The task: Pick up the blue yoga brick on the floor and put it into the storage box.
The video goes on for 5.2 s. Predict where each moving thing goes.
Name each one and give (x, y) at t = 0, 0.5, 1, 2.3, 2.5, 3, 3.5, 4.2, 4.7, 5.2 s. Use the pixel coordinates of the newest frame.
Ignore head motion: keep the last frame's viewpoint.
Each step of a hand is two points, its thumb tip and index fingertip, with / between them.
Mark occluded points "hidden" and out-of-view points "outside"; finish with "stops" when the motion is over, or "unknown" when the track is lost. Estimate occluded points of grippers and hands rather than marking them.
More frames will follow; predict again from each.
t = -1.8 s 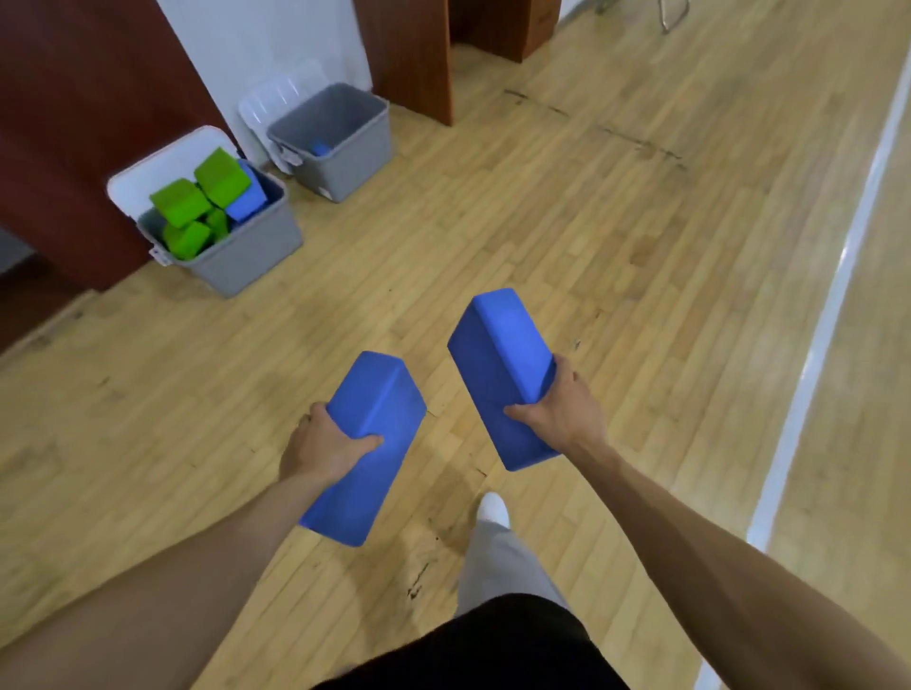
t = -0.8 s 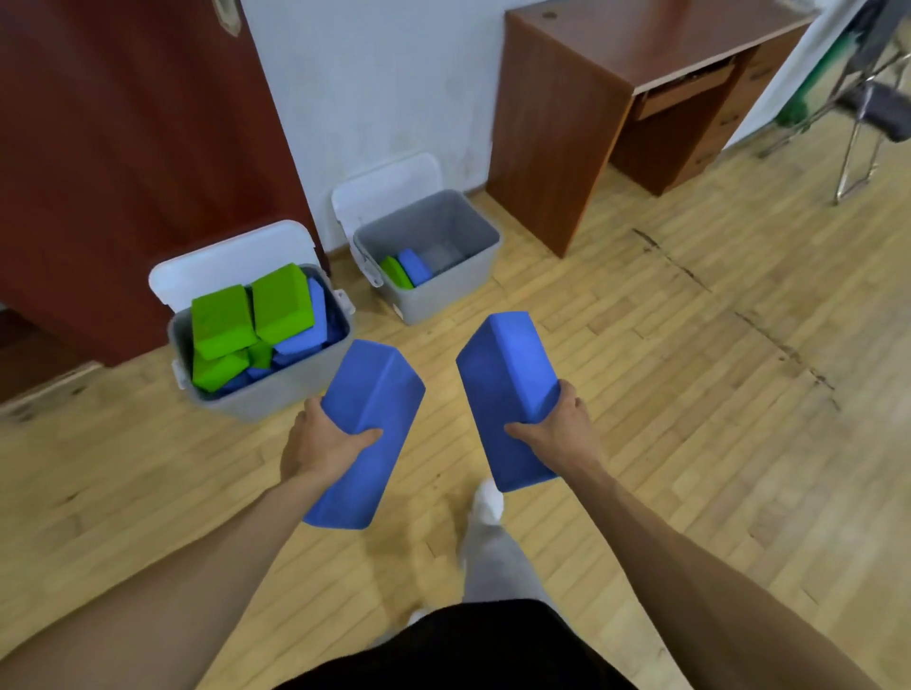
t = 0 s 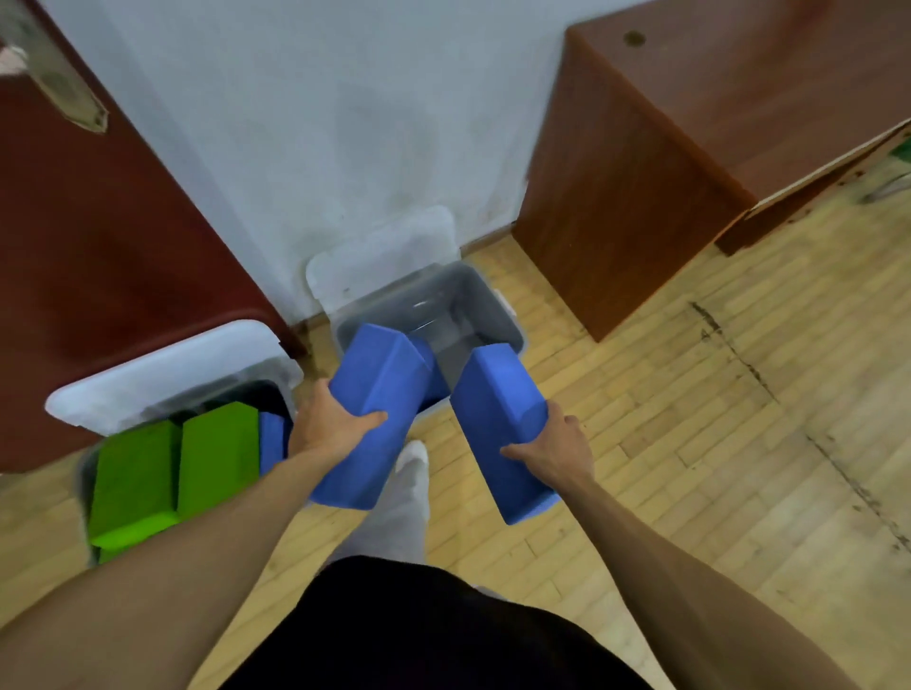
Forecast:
blue yoga brick: (373, 414) (394, 263) (433, 316) (482, 340) hidden hidden hidden hidden hidden hidden
blue yoga brick: (504, 430) (483, 275) (475, 311) (507, 327) hidden hidden hidden hidden hidden hidden
left hand: (388, 410)/(339, 383) (409, 269)/(370, 268) (440, 317)/(414, 316) (394, 591)/(396, 578) outside outside outside unknown
right hand: (500, 446)/(546, 402) (480, 296)/(521, 282) (472, 324)/(498, 313) (455, 436)/(453, 437) (471, 633)/(469, 623) outside outside unknown

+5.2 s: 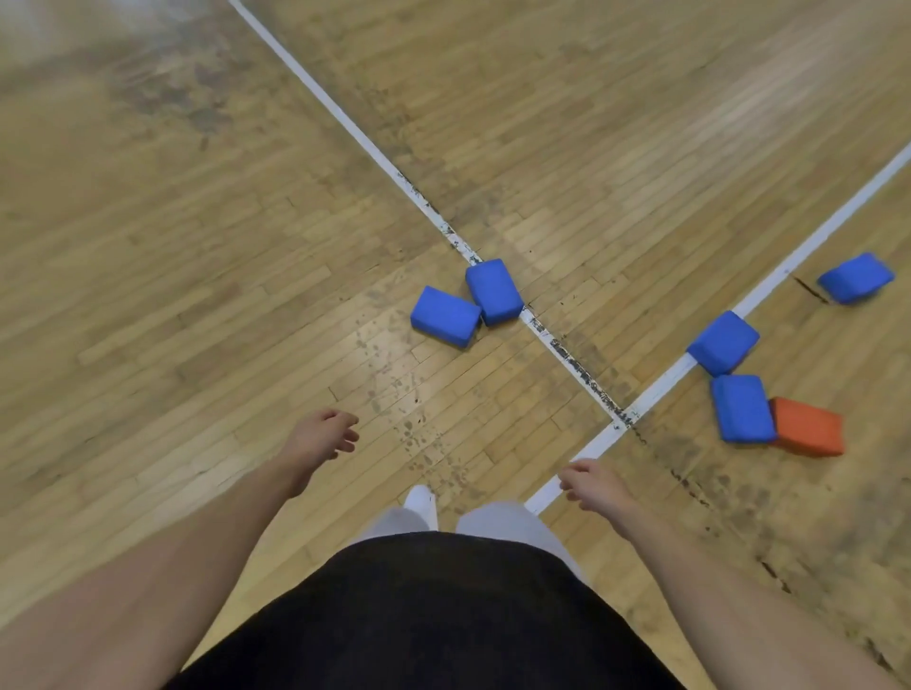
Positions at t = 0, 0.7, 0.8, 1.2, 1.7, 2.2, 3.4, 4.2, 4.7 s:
blue yoga brick: (446, 316) (446, 316) (446, 316) (446, 316) (446, 315) (438, 324) (521, 211) outside outside
blue yoga brick: (494, 290) (494, 290) (494, 290) (494, 290) (493, 288) (499, 300) (621, 310) outside hidden
left hand: (350, 417)/(357, 424) (445, 230)/(449, 239) (452, 212)/(457, 222) (452, 264)/(455, 266) (458, 314)/(465, 303) (452, 320)/(441, 309) (534, 224)/(556, 181) outside unknown
right hand: (565, 478)/(558, 486) (560, 269)/(559, 273) (547, 250)/(544, 255) (491, 273)/(491, 274) (498, 295)/(520, 296) (494, 304)/(502, 314) (571, 310)/(626, 358) outside unknown

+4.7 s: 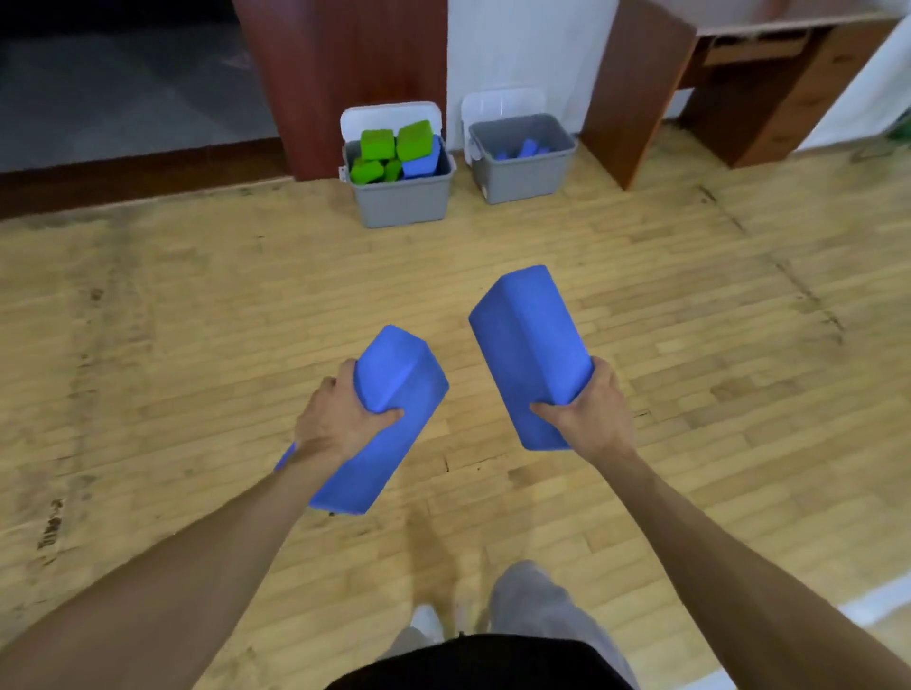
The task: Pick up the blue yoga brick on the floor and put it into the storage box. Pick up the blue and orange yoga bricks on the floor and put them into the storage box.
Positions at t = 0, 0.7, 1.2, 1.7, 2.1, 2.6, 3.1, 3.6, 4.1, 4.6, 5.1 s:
blue yoga brick: (373, 420) (486, 144) (463, 63) (497, 53) (514, 39) (514, 93) (510, 141) (506, 140) (506, 140) (506, 140) hidden
blue yoga brick: (532, 356) (582, 120) (541, 47) (567, 53) (573, 30) (559, 79) (546, 128) (548, 128) (548, 128) (548, 128) hidden
left hand: (403, 404)/(360, 363) (506, 134)/(478, 117) (480, 51)/(455, 42) (513, 41)/(493, 36) (527, 23)/(506, 24) (523, 75)/(505, 82) (505, 121)/(499, 131) (530, 76)/(529, 79) (535, 9)/(533, 17) (522, 101)/(521, 109) (546, 190)/(545, 194)
right hand: (531, 403)/(584, 362) (578, 143)/(615, 129) (539, 61)/(568, 48) (562, 55)/(588, 56) (567, 32)/(591, 30) (555, 78)/(572, 77) (556, 121)/(558, 132) (563, 80)/(561, 85) (557, 19)/(558, 25) (525, 70)/(523, 77) (479, 144)/(482, 147)

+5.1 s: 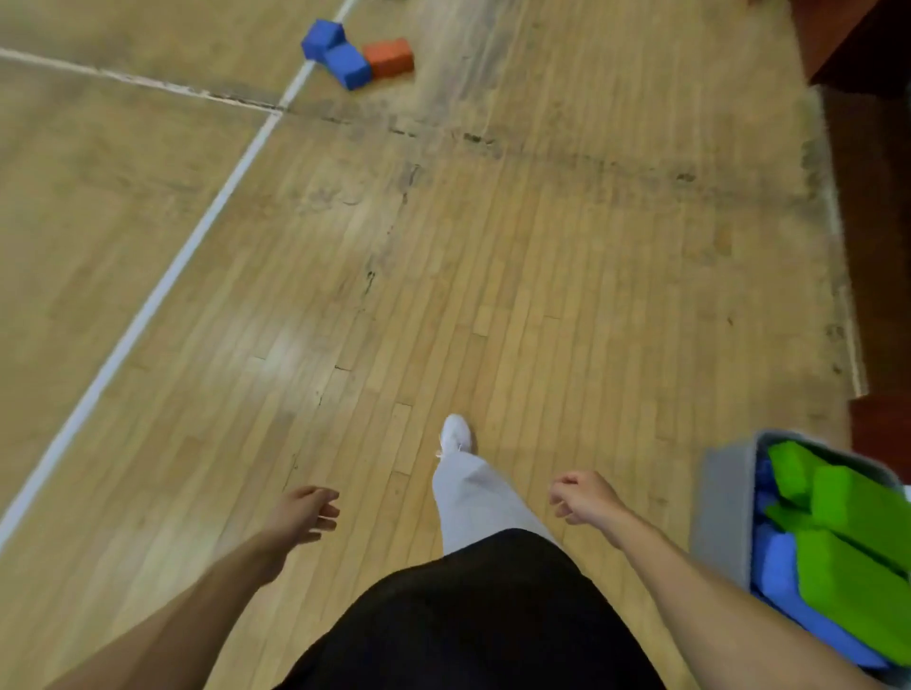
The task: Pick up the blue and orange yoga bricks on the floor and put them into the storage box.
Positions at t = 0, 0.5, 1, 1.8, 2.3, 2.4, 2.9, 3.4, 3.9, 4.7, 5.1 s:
blue yoga brick: (347, 65) (347, 65) (347, 65) (347, 65) (347, 65) (347, 65) (347, 65) (347, 65) (340, 68) (329, 69) outside
orange yoga brick: (389, 58) (389, 58) (389, 58) (389, 58) (389, 58) (389, 58) (389, 58) (389, 58) (382, 61) (380, 52) outside
left hand: (330, 491)/(338, 499) (245, 240)/(262, 245) (195, 70)/(208, 79) outside outside outside outside (328, 10)/(333, 16) (346, 65)/(356, 61) (339, 63)/(342, 63) outside
right hand: (555, 492)/(548, 497) (437, 223)/(434, 227) (364, 78)/(362, 84) outside outside outside outside (357, 22)/(362, 26) (368, 48)/(380, 72) (370, 44)/(388, 52) outside

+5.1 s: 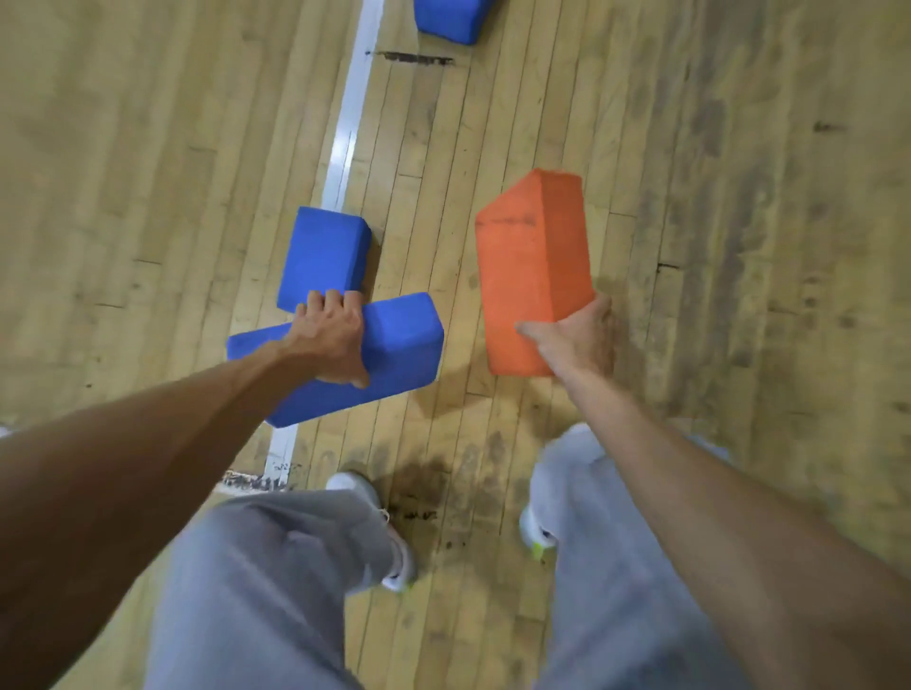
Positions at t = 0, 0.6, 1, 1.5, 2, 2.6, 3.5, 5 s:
blue yoga brick: (346, 359) (219, 451) hidden hidden hidden hidden hidden outside
orange yoga brick: (534, 273) outside hidden hidden hidden hidden hidden outside

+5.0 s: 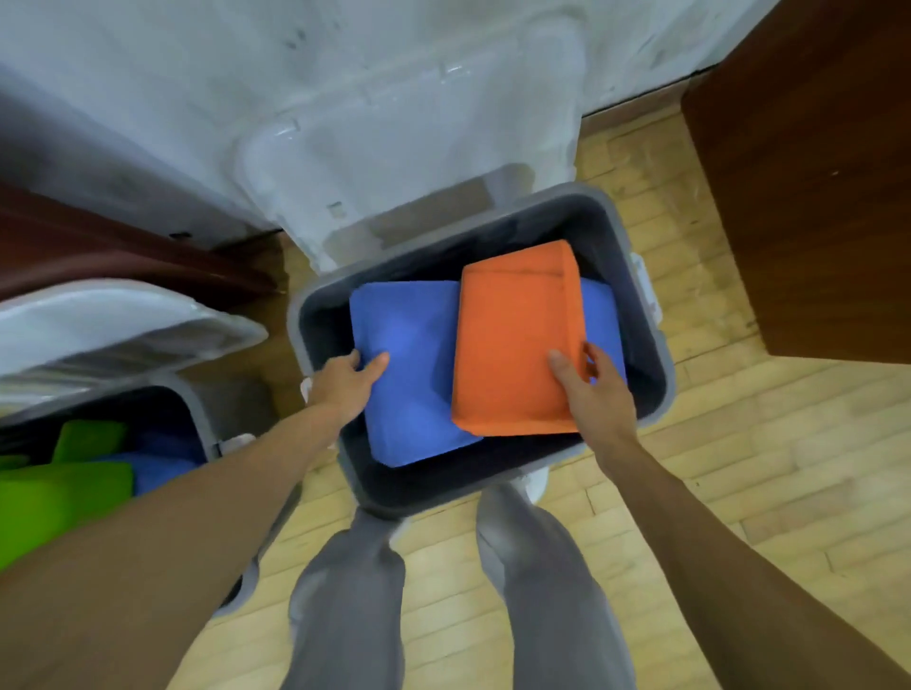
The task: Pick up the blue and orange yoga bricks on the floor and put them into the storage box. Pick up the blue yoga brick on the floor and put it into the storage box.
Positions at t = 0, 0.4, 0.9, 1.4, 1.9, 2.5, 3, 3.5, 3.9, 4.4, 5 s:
blue yoga brick: (414, 370) (390, 369) (390, 369) (390, 369) hidden hidden hidden hidden hidden hidden hidden
orange yoga brick: (518, 340) (491, 351) (491, 351) (491, 351) hidden hidden hidden hidden hidden hidden hidden
left hand: (384, 348)/(369, 355) (360, 388)/(347, 393) outside unknown
right hand: (558, 347)/(589, 337) (552, 425)/(572, 407) outside unknown

